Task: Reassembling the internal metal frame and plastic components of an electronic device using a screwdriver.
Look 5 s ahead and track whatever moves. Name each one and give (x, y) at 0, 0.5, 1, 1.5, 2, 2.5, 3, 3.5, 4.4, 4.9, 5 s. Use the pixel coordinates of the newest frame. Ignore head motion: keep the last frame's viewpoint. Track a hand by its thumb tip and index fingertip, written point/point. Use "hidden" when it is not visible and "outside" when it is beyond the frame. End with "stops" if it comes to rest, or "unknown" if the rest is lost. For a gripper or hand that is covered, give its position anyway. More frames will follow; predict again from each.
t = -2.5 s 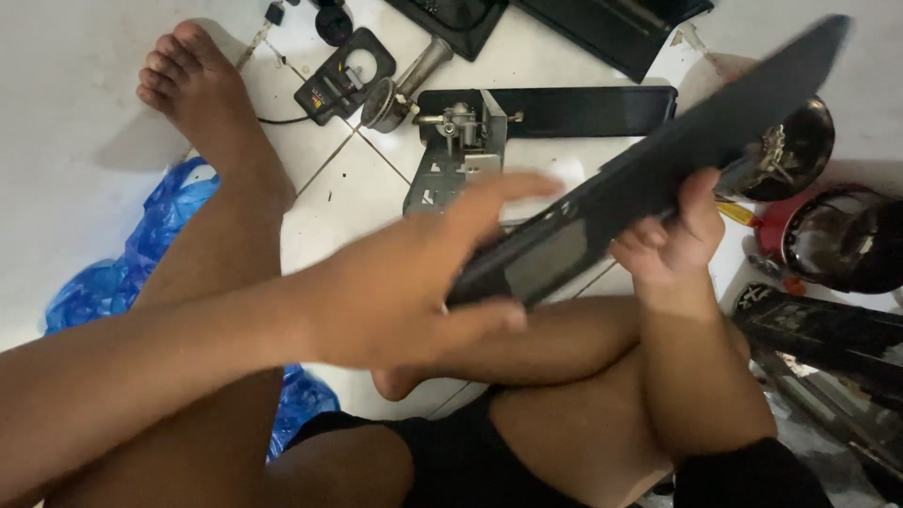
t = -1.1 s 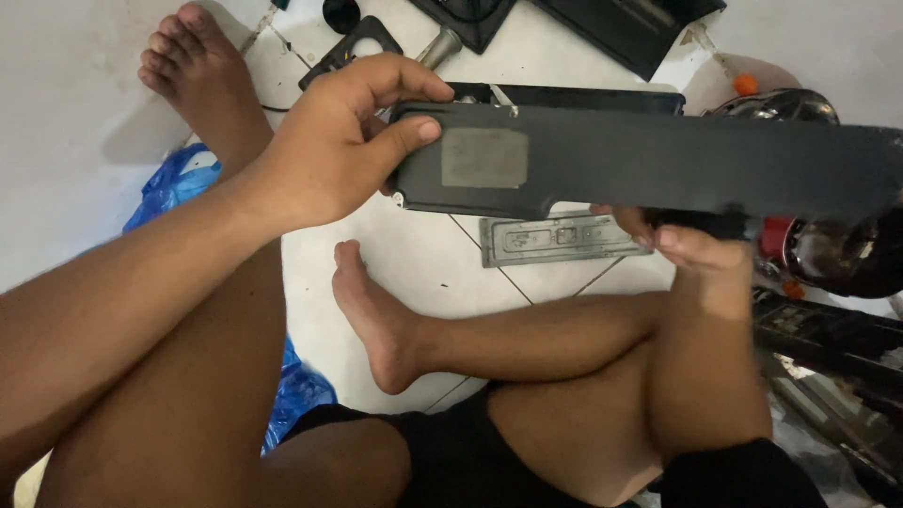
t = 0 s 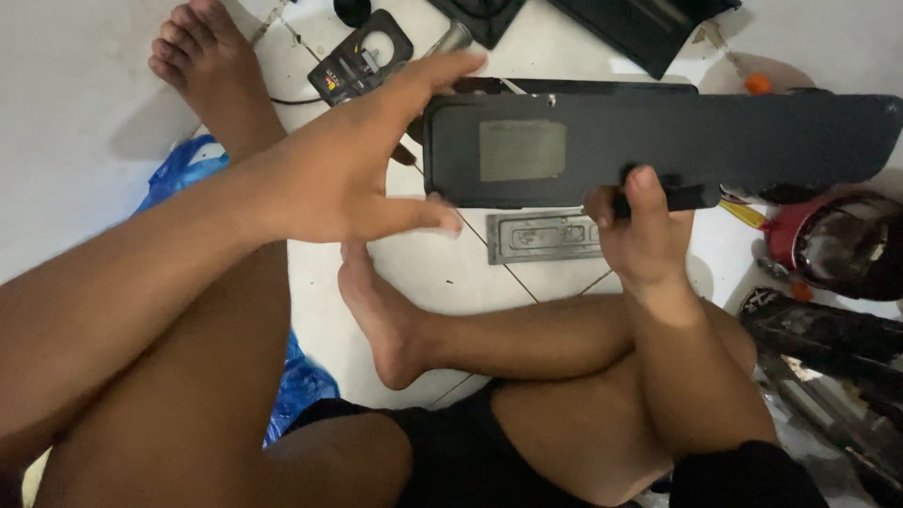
long black panel with grey label patch: (663, 147) (666, 150) (666, 156) (677, 138) (680, 136) (675, 133) (671, 141) (668, 134) (680, 117) stops
metal stove frame with burner and black side panel: (508, 85) (516, 85) (523, 78) (406, 80) (412, 75) (415, 81) (514, 67) (535, 74) (522, 66) stops
black-handled screwdriver: (674, 199) (674, 204) (680, 211) (682, 198) (687, 196) (689, 192) (690, 193) (685, 186) (693, 177) stops
left hand: (443, 230)/(467, 57) (426, 201)/(487, 74) (439, 193)/(480, 56) (472, 166)/(497, 41) (470, 160)/(504, 50) (470, 187)/(502, 63) (465, 194)/(501, 82) (464, 207)/(485, 66) (453, 185)/(459, 162) (447, 181)/(454, 178) (447, 186)/(457, 178)
right hand: (641, 178)/(638, 169) (639, 181)/(642, 166) (648, 185)/(655, 180) (673, 169)/(647, 157) (677, 167)/(665, 160) (669, 167)/(668, 151) (662, 167)/(668, 141) (668, 167)/(670, 136) (688, 159)/(672, 153) stops

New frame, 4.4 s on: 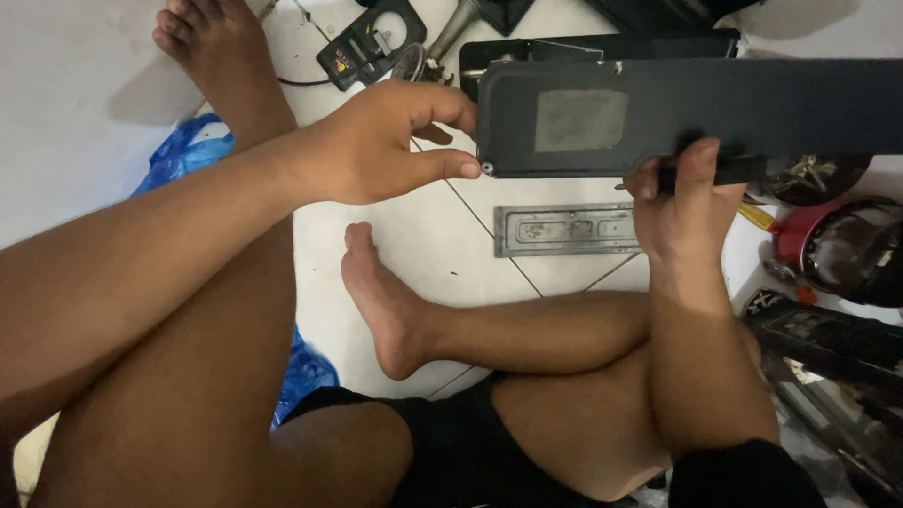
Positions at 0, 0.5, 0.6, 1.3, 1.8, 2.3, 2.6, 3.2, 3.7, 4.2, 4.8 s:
long black panel with grey label patch: (705, 109) (705, 111) (702, 112) (693, 99) (694, 95) (738, 152) (735, 142) (691, 117) (615, 139) (506, 269) (470, 271)
metal stove frame with burner and black side panel: (543, 49) (545, 46) (544, 46) (543, 39) (550, 39) (532, 96) (485, 120) (448, 129) (461, 116) stops
black-handled screwdriver: (713, 172) (711, 174) (711, 174) (690, 173) (689, 166) (808, 190) (777, 199) (696, 161) (589, 197) (576, 185) (566, 176)
left hand: (466, 172)/(473, 148) (460, 168)/(467, 165) (461, 173)/(470, 165) (485, 182)/(489, 157) (486, 186)/(498, 150) (469, 162)/(495, 145) (429, 183)/(460, 158) (410, 203)/(407, 169) (388, 178)/(379, 121) (513, 337)/(545, 159) (463, 300)/(508, 198)
right hand: (710, 153)/(691, 146) (706, 159)/(684, 144) (707, 157)/(684, 148) (689, 161)/(651, 149) (675, 150)/(661, 152) (750, 187)/(764, 141) (721, 184)/(725, 166) (655, 133)/(659, 148) (549, 194)/(560, 196) (467, 396)/(463, 354) (574, 204)/(572, 179)

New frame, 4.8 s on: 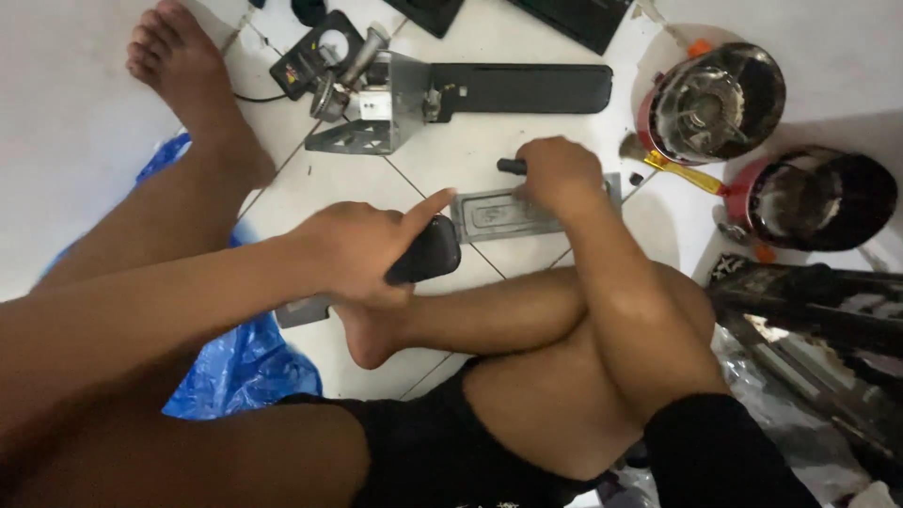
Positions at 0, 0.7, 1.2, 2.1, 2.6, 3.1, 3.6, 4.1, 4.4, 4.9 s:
long black panel with grey label patch: (412, 257) (316, 289) (344, 283) (370, 223) (407, 222) stops
metal stove frame with burner and black side panel: (388, 106) (388, 106) (388, 106) (388, 106) (388, 106) (401, 96) (433, 77) (423, 80) (430, 91) (429, 88)
grey stamped metal plate: (515, 212) (505, 192) (591, 75) (572, 44) (557, 54) (563, 80) (591, 83) (587, 100) (574, 102) (554, 93)
black-handled screwdriver: (514, 167) (501, 163) (659, 68) (628, 57) (607, 61) (594, 80) (622, 91) (639, 61) (627, 63) (618, 61)
left hand: (403, 283)/(442, 184) (384, 239)/(392, 175) (424, 208)/(438, 145) (485, 148)/(491, 117) (465, 194)/(453, 173) (431, 148)/(339, 110) (447, 110)/(376, 75) (436, 67)/(362, 23) (449, 65)/(391, 40) (453, 51)/(414, 43)
right hand: (524, 192)/(521, 169) (510, 181)/(501, 162) (618, 67)/(633, 48) (593, 56)/(610, 35) (574, 66)/(591, 32) (570, 92)/(568, 73) (591, 99)/(600, 78) (603, 73)/(614, 63) (600, 64)/(611, 54) (591, 61)/(599, 55)

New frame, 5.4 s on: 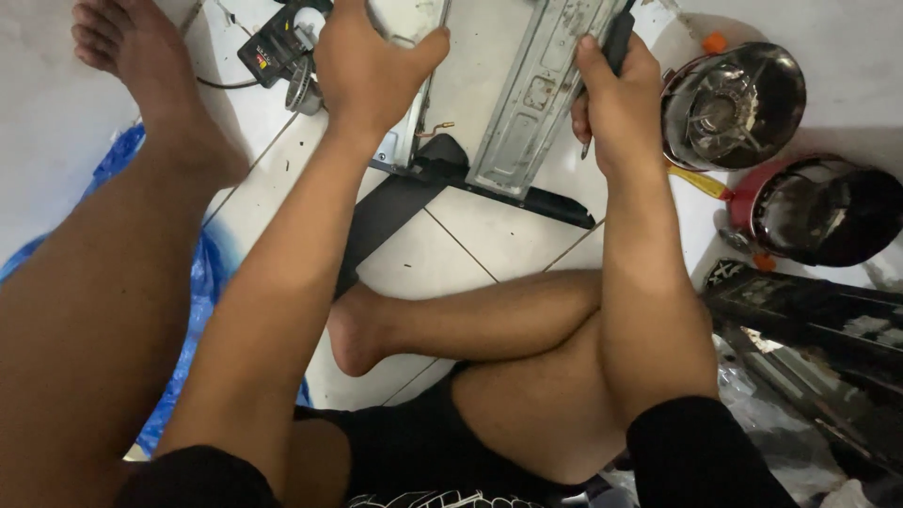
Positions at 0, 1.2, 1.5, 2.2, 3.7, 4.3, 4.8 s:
metal stove frame with burner and black side panel: (406, 78) (393, 59) (396, 60) (402, 62) (385, 92) stops
grey stamped metal plate: (540, 87) (550, 66) (591, 73) (581, 105) (538, 70) (542, 107) (579, 75)
black-handled screwdriver: (615, 47) (643, 29) (591, 92) hidden (621, 89) (649, 64) (701, 68)
left hand: (436, 33)/(379, 2) (421, 48)/(353, 12) (422, 63)/(348, 20) (428, 72)/(361, 11) (566, 143)/(493, 27) (502, 94)/(517, 69) (543, 162)/(536, 82)
right hand: (589, 43)/(588, 52) (614, 26)/(622, 21) (648, 27)/outside (590, 62)/(541, 46) (575, 91)/(589, 80) (611, 53)/(612, 47) (664, 50)/(680, 42)

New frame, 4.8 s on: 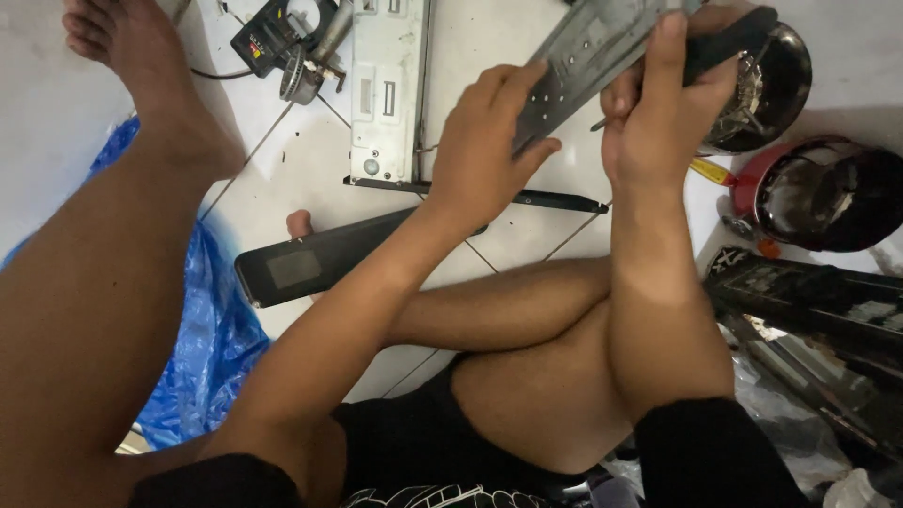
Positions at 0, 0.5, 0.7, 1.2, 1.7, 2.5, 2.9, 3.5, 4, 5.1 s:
metal stove frame with burner and black side panel: (385, 78) (385, 78) (385, 78) (385, 78) (385, 78) (391, 96) (393, 93) (399, 92) (378, 94) (381, 85)
grey stamped metal plate: (586, 59) (533, 62) (543, 64) (541, 83) (539, 104) (518, 104) (523, 115) (524, 116) (507, 98) (512, 106)
black-handled screwdriver: (713, 49) (701, 61) (646, 51) (607, 67) (594, 97) (592, 54) (588, 57) (570, 88) (551, 103) (549, 113)
left hand: (548, 151)/(541, 67) (495, 108)/(505, 61) (494, 116)/(513, 82) (485, 154)/(494, 134) (461, 206)/(474, 151) (460, 202)/(472, 167) (457, 208)/(462, 176) (458, 205)/(461, 183) (454, 195)/(458, 169) (435, 190)/(437, 188)
right hand: (674, 30)/(690, 22) (634, 32)/outside (588, 47)/(615, 6) (577, 78)/(584, 63) (565, 111)/(581, 106) (567, 48)/(566, 53) (566, 71)/(572, 56) (548, 103)/(556, 103) (533, 125)/(537, 130) (536, 137)/(537, 138)

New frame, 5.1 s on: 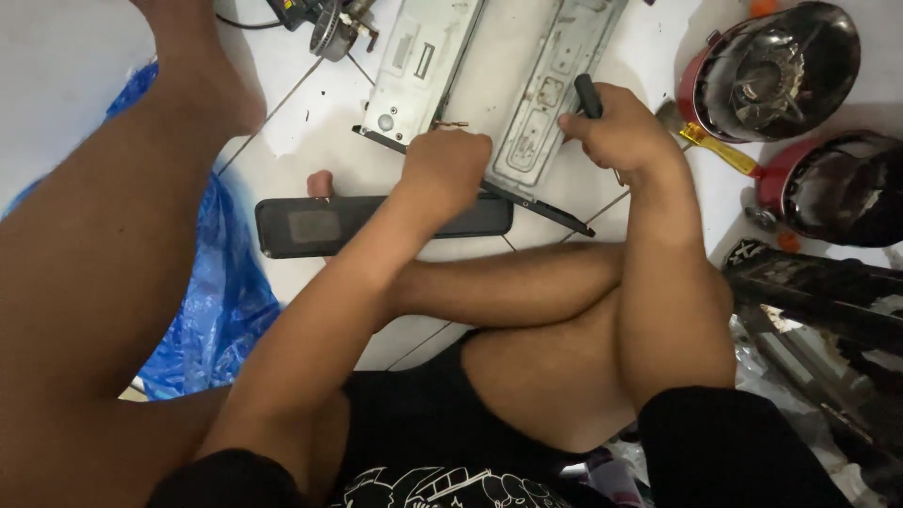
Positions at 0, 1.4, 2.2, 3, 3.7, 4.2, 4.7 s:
metal stove frame with burner and black side panel: (423, 54) (411, 72) (403, 67) (402, 68) (402, 68) (402, 68) hidden
grey stamped metal plate: (552, 87) (545, 68) (543, 47) (539, 47) (540, 49) (541, 49) (540, 42)
black-handled screwdriver: (588, 97) (594, 71) (598, 46) stops
left hand: (465, 168)/(467, 167) (501, 189)/(515, 92) (515, 123)/(484, 61) (509, 129)/(511, 119) (510, 132)/(512, 112) (511, 117)/(504, 92) unknown
right hand: (572, 122)/(573, 123) (576, 94)/(579, 93) (576, 63)/(569, 32) (571, 68)/(570, 43) stops

